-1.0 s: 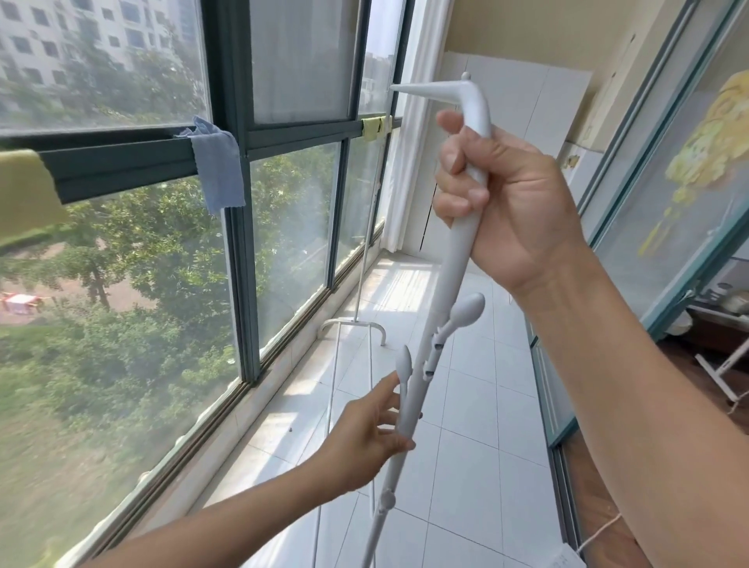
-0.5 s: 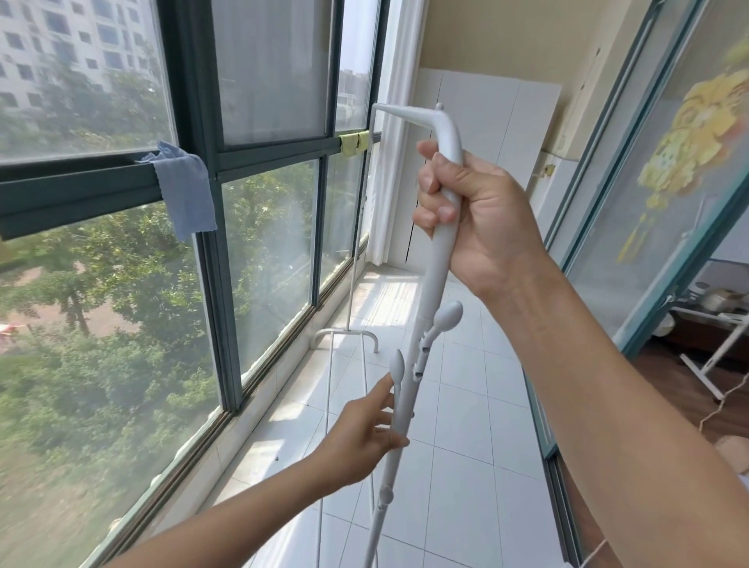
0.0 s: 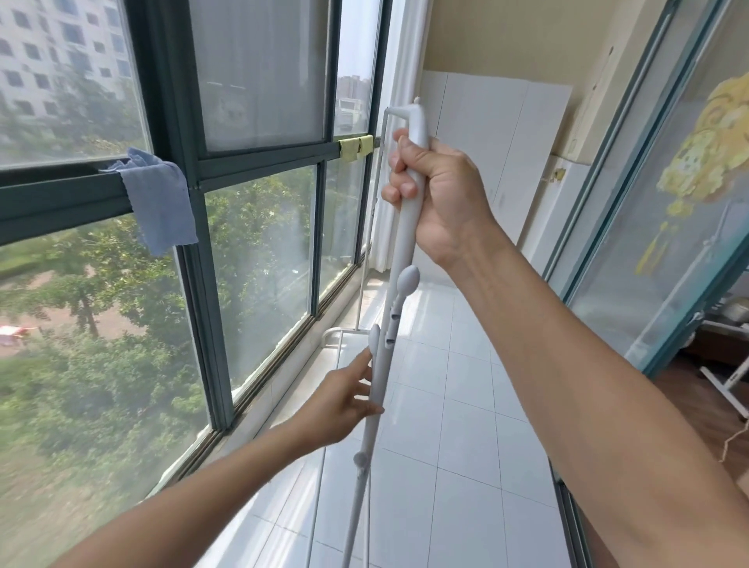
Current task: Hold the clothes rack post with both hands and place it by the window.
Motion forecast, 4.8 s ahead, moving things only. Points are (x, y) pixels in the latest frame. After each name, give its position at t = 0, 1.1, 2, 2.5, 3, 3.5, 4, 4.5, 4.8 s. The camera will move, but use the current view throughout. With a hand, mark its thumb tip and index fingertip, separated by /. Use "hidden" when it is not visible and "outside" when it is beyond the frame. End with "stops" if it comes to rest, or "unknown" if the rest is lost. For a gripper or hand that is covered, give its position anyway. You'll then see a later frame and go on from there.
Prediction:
white metal clothes rack: (384, 357) (398, 249) (440, 220) (440, 207) (448, 195) (449, 192) (446, 193) (443, 209) (443, 209)
left hand: (380, 406)/(395, 352) (397, 272)/(404, 241) (438, 238)/(443, 213) (438, 221)/(441, 202) (447, 208)/(448, 196) (448, 205)/(448, 193) (446, 204)/(442, 194) (434, 217)/(429, 215) (442, 230)/(434, 229)
right hand: (395, 150)/(394, 142) (407, 135)/(407, 133) (448, 138)/(448, 137) (447, 135)/(447, 134) (455, 132)/(456, 131) (456, 135)/(457, 134) (457, 134)/(454, 137) (475, 191)/(469, 195) (480, 204)/(475, 207)

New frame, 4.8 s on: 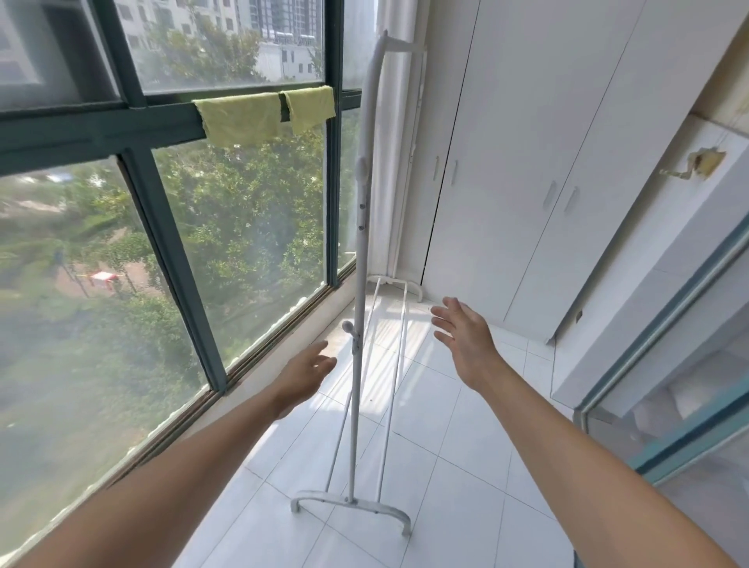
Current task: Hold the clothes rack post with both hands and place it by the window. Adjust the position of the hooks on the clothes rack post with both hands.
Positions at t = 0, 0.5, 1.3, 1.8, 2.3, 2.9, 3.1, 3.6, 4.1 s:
white metal clothes rack: (360, 287) (360, 287) (363, 303) (289, 283) (221, 273) (164, 257) (152, 256) (129, 261) (139, 258)
left hand: (333, 360)/(326, 343) (361, 358)/(338, 339) (360, 333)/(365, 318) (289, 318)/(294, 309) (220, 302)/(226, 298) (164, 284)/(166, 280) (152, 284)/(155, 281) (131, 288)/(135, 287) (139, 283)/(135, 280)
right hand: (450, 300)/(437, 302) (472, 300)/(461, 296) (360, 268)/(355, 258) (280, 258)/(285, 253) (198, 244)/(217, 241) (136, 224)/(161, 223) (122, 223)/(148, 223) (96, 226)/(124, 226) (110, 226)/(133, 224)

